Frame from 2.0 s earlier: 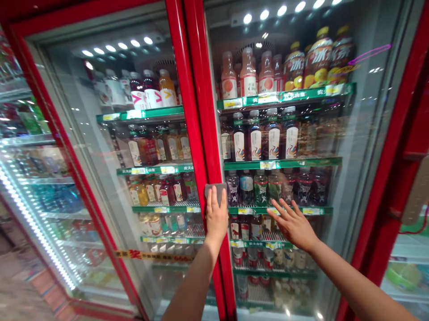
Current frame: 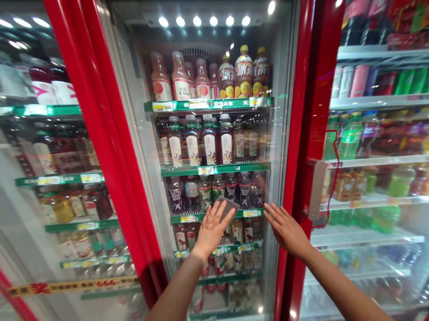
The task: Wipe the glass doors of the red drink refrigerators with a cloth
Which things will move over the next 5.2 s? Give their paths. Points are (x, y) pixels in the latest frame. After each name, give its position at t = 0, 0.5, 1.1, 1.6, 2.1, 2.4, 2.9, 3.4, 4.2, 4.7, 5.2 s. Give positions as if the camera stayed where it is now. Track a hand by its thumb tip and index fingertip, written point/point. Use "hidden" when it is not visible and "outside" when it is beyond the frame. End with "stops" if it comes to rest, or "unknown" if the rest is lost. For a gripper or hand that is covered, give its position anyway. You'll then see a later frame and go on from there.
gray cleaning cloth: (227, 210) (249, 213) (273, 203) (272, 199) (290, 192) (287, 220) (286, 230) (279, 223) (241, 240) (230, 249) (217, 244)
left hand: (222, 220)/(236, 208) (243, 223)/(261, 216) (273, 219)/(280, 199) (245, 214)/(260, 199) (233, 225)/(241, 199) (232, 226)/(241, 199) (233, 227)/(242, 199) (232, 228)/(241, 200) (182, 244)/(193, 220) stops
right hand: (276, 226)/(261, 212) (286, 224)/(272, 208) (297, 220)/(292, 201) (271, 215)/(262, 198) (288, 212)/(283, 194) (286, 232)/(279, 214) (284, 239)/(272, 225) (281, 233)/(271, 219) (246, 239)/(241, 224) (233, 245)/(226, 230) (220, 242)/(214, 228)

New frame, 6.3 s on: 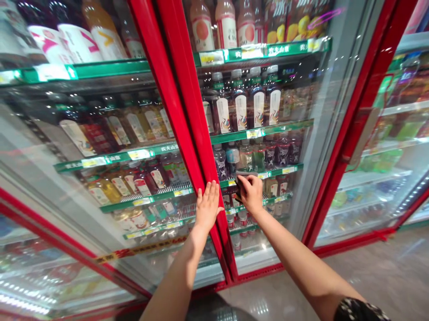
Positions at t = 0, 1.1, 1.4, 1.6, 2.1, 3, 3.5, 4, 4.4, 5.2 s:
gray cleaning cloth: (241, 188) (220, 197) (218, 182) (223, 202) (232, 203) (264, 196) (283, 196) (299, 190) (315, 182) (321, 175)
left hand: (222, 208)/(218, 184) (209, 220)/(207, 200) (210, 222)/(209, 202) (208, 223)/(208, 202) (220, 212)/(218, 192) (224, 208)/(226, 189) (252, 210)/(257, 192) (267, 199)/(271, 181) (267, 197)/(274, 177) (265, 196)/(273, 176)
right hand: (246, 189)/(239, 178) (222, 201)/(211, 195) (220, 194)/(208, 188) (225, 210)/(214, 207) (229, 212)/(220, 207) (263, 200)/(256, 189) (285, 198)/(281, 185) (299, 193)/(292, 181) (312, 187)/(309, 175) (322, 182)/(316, 171)

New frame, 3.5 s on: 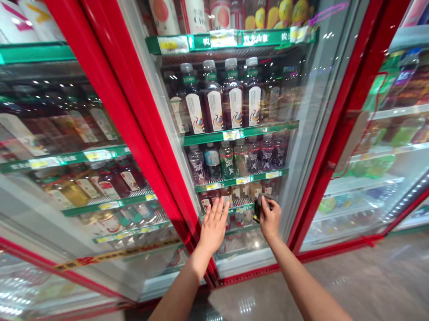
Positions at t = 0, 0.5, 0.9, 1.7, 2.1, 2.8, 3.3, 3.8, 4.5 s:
gray cleaning cloth: (259, 208) (278, 201) (296, 193) (304, 185) (307, 192) (285, 206) (276, 212) (274, 214) (265, 202)
left hand: (224, 222)/(229, 204) (242, 210)/(247, 192) (245, 207)/(253, 186) (244, 205)/(252, 184) (245, 204)/(252, 184) (245, 205)/(252, 184) (244, 207)/(253, 185) (244, 207)/(254, 186) (234, 209)/(248, 193)
right hand: (262, 209)/(258, 196) (278, 204)/(271, 192) (293, 198)/(290, 185) (305, 192)/(299, 180) (309, 195)/(305, 185) (291, 208)/(287, 197) (280, 213)/(273, 204) (278, 213)/(270, 204) (268, 207)/(264, 195)

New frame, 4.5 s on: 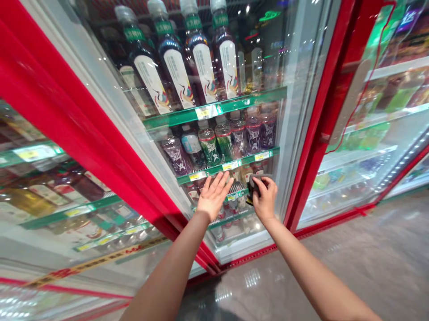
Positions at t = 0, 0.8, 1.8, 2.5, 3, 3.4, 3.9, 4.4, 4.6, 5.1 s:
gray cleaning cloth: (253, 187) (232, 212) (186, 228) (190, 238) (204, 225) (205, 222) (206, 223) (215, 227) (218, 214) (236, 205)
left hand: (220, 199)/(233, 180) (180, 220)/(189, 204) (171, 229)/(167, 210) (159, 234)/(168, 214) (165, 237)/(167, 216) (173, 230)/(168, 214) (177, 225)/(171, 221) (180, 225)/(175, 216) (181, 227)/(176, 218) (217, 224)/(216, 219)
right hand: (257, 192)/(251, 180) (235, 210)/(227, 199) (194, 232)/(182, 222) (193, 242)/(181, 241) (195, 236)/(185, 237) (199, 239)/(191, 240) (200, 242)/(193, 240) (207, 235)/(199, 234) (214, 223)/(203, 224) (232, 212)/(223, 210)

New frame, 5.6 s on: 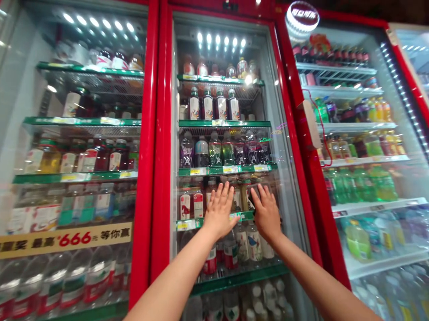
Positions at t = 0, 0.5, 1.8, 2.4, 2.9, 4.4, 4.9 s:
gray cleaning cloth: (259, 196) (275, 192) (303, 189) (303, 204) (296, 195) (255, 194) (238, 185)
left hand: (237, 216)/(233, 187) (240, 228)/(238, 190) unknown
right hand: (259, 202)/(249, 184) (278, 196)/(267, 183) (305, 192)/(297, 179) (305, 211)/(296, 197) (297, 204)/(289, 190) (255, 202)/(242, 194) (237, 198)/(224, 192)

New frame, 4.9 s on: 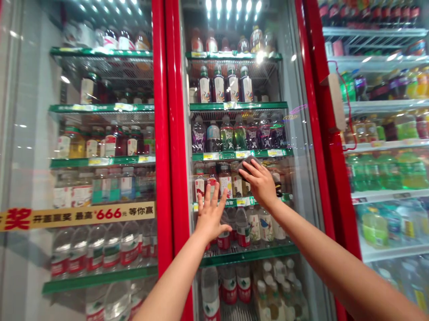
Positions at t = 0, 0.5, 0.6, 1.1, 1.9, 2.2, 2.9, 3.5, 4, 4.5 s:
gray cleaning cloth: (252, 168) (247, 167) (237, 175) (234, 187) (219, 189) (208, 207) (191, 208) (203, 201) (210, 199) (216, 199)
left hand: (230, 229)/(227, 189) (229, 228)/(227, 192) (224, 228)/(225, 197) (206, 235)/(202, 208) (200, 244)/(188, 215) (195, 248)/(180, 220) (190, 254)/(181, 226) (193, 253)/(178, 231) (196, 254)/(179, 230) (196, 251)/(179, 231)
right hand: (251, 180)/(238, 174) (248, 180)/(234, 172) (240, 188)/(226, 181) (229, 196)/(214, 188) (215, 199)/(203, 195) (198, 220)/(186, 217) (185, 216)/(172, 213) (199, 216)/(185, 213) (203, 214)/(192, 211) (206, 216)/(196, 212)

